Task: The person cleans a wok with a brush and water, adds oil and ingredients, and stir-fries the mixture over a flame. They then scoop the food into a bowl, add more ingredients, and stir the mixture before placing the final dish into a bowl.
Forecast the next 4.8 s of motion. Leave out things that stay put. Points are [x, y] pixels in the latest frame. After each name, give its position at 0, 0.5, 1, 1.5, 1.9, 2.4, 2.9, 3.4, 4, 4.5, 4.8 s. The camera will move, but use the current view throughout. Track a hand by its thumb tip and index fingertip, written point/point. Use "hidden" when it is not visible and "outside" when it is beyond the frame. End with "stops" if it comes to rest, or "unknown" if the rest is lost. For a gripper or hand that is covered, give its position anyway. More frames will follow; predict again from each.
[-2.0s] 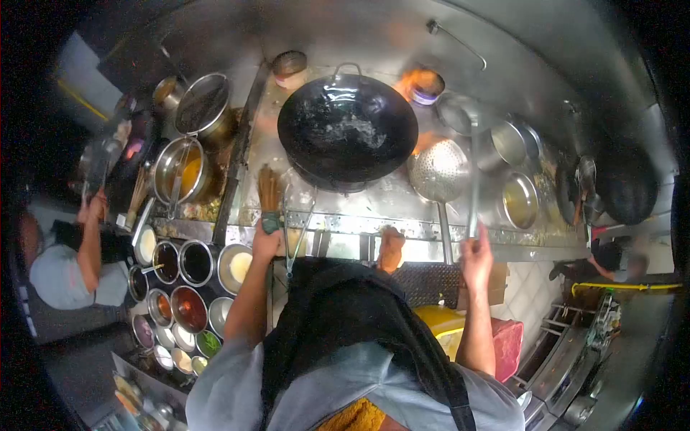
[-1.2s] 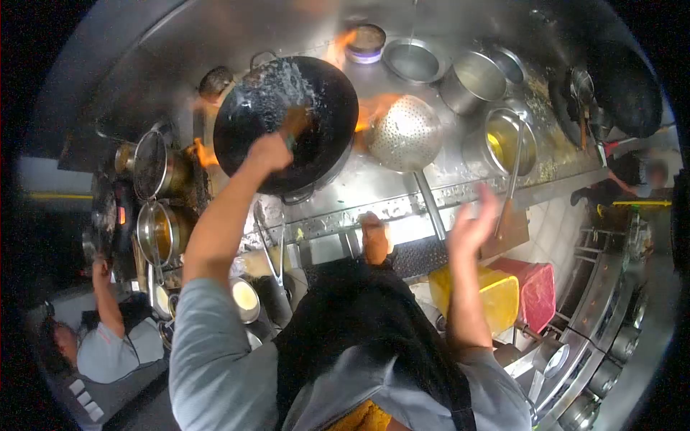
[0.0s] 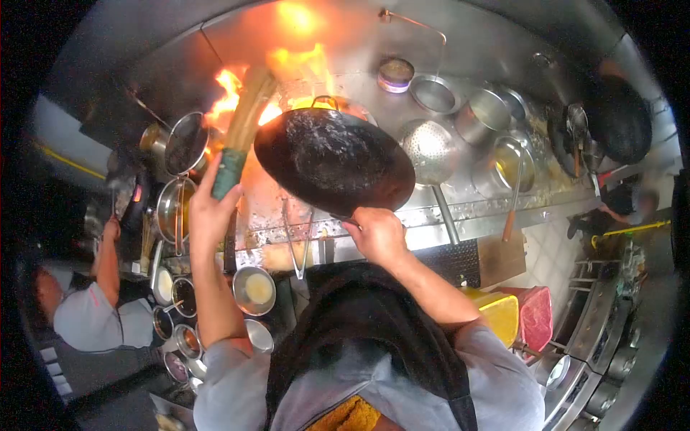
black wok: [334, 162] [351, 150] [339, 158] [328, 137] stops
bamboo brush with green handle: [243, 131] [230, 200] [215, 131] [282, 96] [352, 158] [346, 148] [305, 110] [459, 183] [441, 192] [435, 183] [379, 231]
perforated steel skimmer: [429, 156] [429, 156] [429, 156] [429, 156] [429, 156] [429, 156] [425, 157] [455, 166] [466, 169] [461, 163] [466, 159]
left hand: [245, 188]/[226, 154] [251, 264]/[217, 232] [230, 189]/[199, 158] [277, 95]/[264, 78] [313, 170]/[323, 150] [314, 163]/[318, 143] [310, 152]/[289, 124] [445, 209]/[444, 185] [446, 222]/[435, 203] [431, 225]/[423, 201] [374, 266]/[368, 245]
right hand: [348, 225]/[360, 224] [381, 218]/[389, 221] [355, 221]/[365, 222] [326, 192]/[329, 192] [323, 195]/[330, 193] [321, 195]/[328, 195] [447, 220]/[450, 217] [481, 246]/[480, 241] [485, 249]/[487, 245] [476, 254]/[481, 246] [464, 247]/[470, 240]

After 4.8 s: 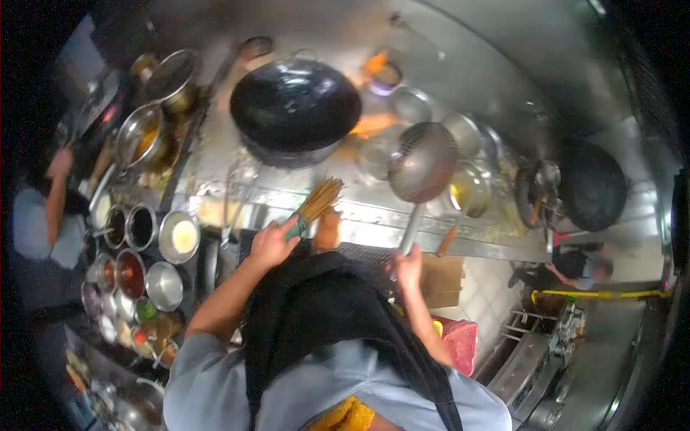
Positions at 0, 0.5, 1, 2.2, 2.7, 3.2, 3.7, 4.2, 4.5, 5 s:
bamboo brush with green handle: [313, 207] [208, 174] [224, 171] [224, 171] [224, 171] [224, 171] [224, 171] [224, 171] [214, 172] [215, 166]
long steel ladle with wooden handle: [457, 218] [457, 218] [457, 218] [479, 213] [469, 207] [434, 169] [282, 135] [235, 141] [172, 183] [149, 203]
perforated steel skimmer: [422, 167] [390, 166] stops
left hand: [297, 238]/[297, 215] [219, 204]/[203, 190] [324, 215]/[326, 208] [470, 229]/[459, 214] [459, 214]/[458, 212] [404, 190]/[405, 178] [249, 186]/[252, 157] [228, 208]/[219, 175] [174, 249]/[172, 221] [148, 251]/[153, 236]
right hand: [395, 247]/[402, 242] [372, 216]/[367, 219] [379, 289]/[379, 287] [418, 300]/[413, 299] [403, 308]/[400, 309] [369, 320]/[370, 318] [376, 296]/[375, 296] [325, 239]/[323, 231] [207, 206]/[221, 182] [220, 197]/[225, 180]

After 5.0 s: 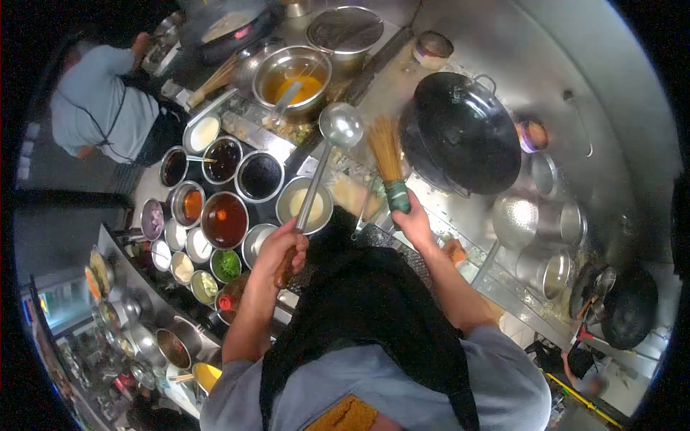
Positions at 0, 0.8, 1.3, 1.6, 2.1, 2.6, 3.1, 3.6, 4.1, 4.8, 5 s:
bamboo brush with green handle: [389, 164] [380, 151] [373, 159] [365, 155] [368, 156] [369, 174] [362, 168] stops
long steel ladle with wooden handle: [317, 180] [323, 193] [325, 191] [328, 199] [325, 188] [446, 159] [556, 212] [588, 231] [570, 267] hidden hidden
left hand: [300, 235]/[304, 215] [298, 239]/[301, 218] [309, 251]/[313, 223] [299, 239]/[307, 221] [308, 262]/[304, 223] [402, 268]/[390, 229] [538, 226]/[538, 221] [575, 240]/[575, 239] [539, 281]/[556, 272] [429, 342]/[430, 335] [326, 386]/[324, 381]
right hand: [392, 204]/[398, 185] [401, 186]/[395, 159] [403, 195]/[396, 170] [400, 194]/[392, 167] [374, 193]/[393, 171] [397, 226]/[409, 202] [502, 341]/[506, 334] [493, 349]/[497, 344] [500, 330]/[502, 323] [473, 287]/[466, 279] [444, 281]/[437, 274]

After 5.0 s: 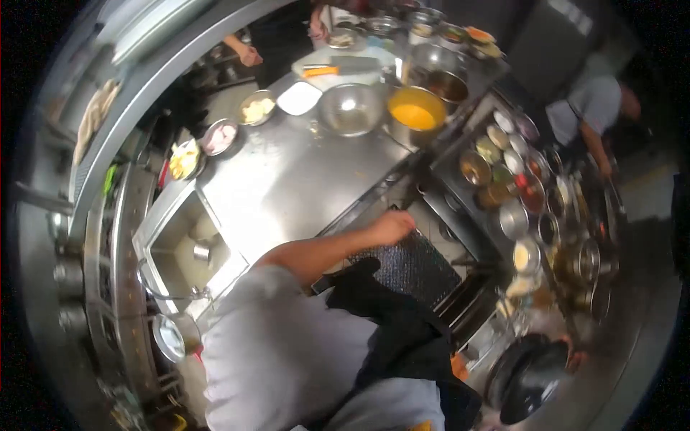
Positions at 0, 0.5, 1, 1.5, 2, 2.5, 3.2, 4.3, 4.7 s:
left hand: [409, 229]/[412, 228] [389, 146]/[393, 144] [535, 86]/[537, 87] [471, 361]/[474, 361] [434, 210]/[435, 208] [407, 210]/[406, 210] [380, 217]/[385, 213] [251, 174]/[260, 175] [285, 173]/[289, 179]
right hand: [446, 364]/[448, 357] [431, 324]/[429, 317] [406, 372]/[400, 371] [399, 375]/[398, 371] [430, 346]/[429, 342] [430, 334]/[428, 332] [447, 292]/[447, 292] [313, 145]/[316, 154] [317, 149]/[319, 150]

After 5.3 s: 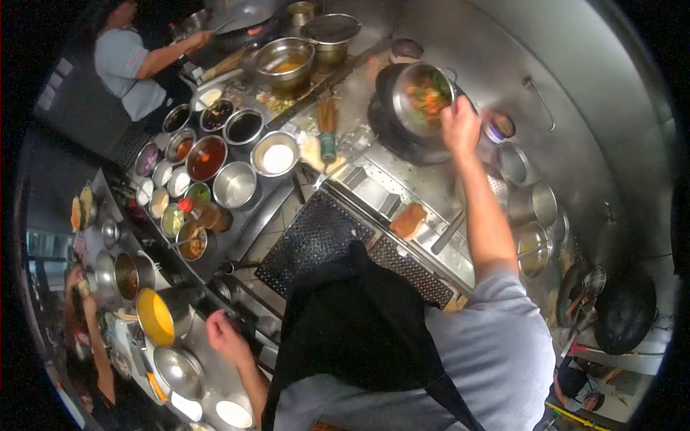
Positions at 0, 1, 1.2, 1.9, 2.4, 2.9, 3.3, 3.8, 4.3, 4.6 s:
black wok: [394, 108] [394, 108] [394, 108] [394, 108] [394, 108] [394, 108] [394, 108] [439, 89] [438, 101] [443, 96]
long steel ladle with wooden handle: [530, 252] [530, 252] [530, 252] [530, 252] [541, 252] [439, 117] [406, 84] [397, 90] [391, 88] [403, 102]
orange cloth: [408, 221] [408, 221] [408, 221] [408, 221] [408, 221] [410, 219] [418, 205] [406, 147] [395, 185] [412, 150]
steel ingredient bowl: [424, 99] [383, 100] [216, 291] hidden hidden hidden hidden hidden hidden hidden
left hand: [217, 313]/[221, 309] [274, 292]/[273, 288] [234, 323]/[234, 317] [381, 268]/[385, 266] [502, 263]/[513, 252] [373, 158]/[384, 134] [366, 115]/[371, 101] [330, 105]/[352, 92] [332, 119]/[352, 100] [343, 124]/[363, 109]
right hand: [444, 107]/[449, 110] [414, 110]/[418, 111] [252, 254]/[254, 254] [377, 273]/[368, 273] [515, 247]/[514, 246] [414, 217]/[427, 215] [428, 195]/[423, 190] [413, 136]/[411, 136] [403, 168]/[405, 160] [414, 143]/[414, 142]

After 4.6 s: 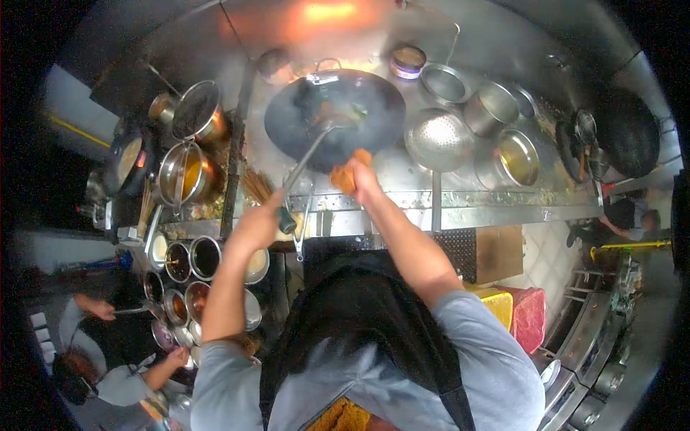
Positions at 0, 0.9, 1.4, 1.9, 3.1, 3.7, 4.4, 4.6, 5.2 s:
black wok: [335, 121] [350, 127] [354, 131] [350, 138] [373, 141] [349, 120] [349, 117] [346, 114] [337, 105]
long steel ladle with wooden handle: [305, 159] [309, 158] [349, 158] [315, 140] [420, 296] outside outside outside outside
orange cloth: [349, 172] [370, 185] [377, 197] [371, 206] [433, 204] [406, 171] [408, 163] [402, 156] [377, 131]
left hand: [274, 220]/[277, 189] [251, 246]/[249, 212] [328, 202]/[330, 197] [297, 187]/[300, 185] [394, 290]/[384, 265] outside outside outside [463, 429]/outside
right hand: [346, 167]/[345, 163] [370, 173]/[364, 171] [375, 189]/[370, 187] [372, 184]/[366, 182] [425, 193]/[418, 200] [405, 163]/[396, 165] [406, 152]/[398, 155] [401, 145]/[392, 150] [374, 123]/[367, 129]

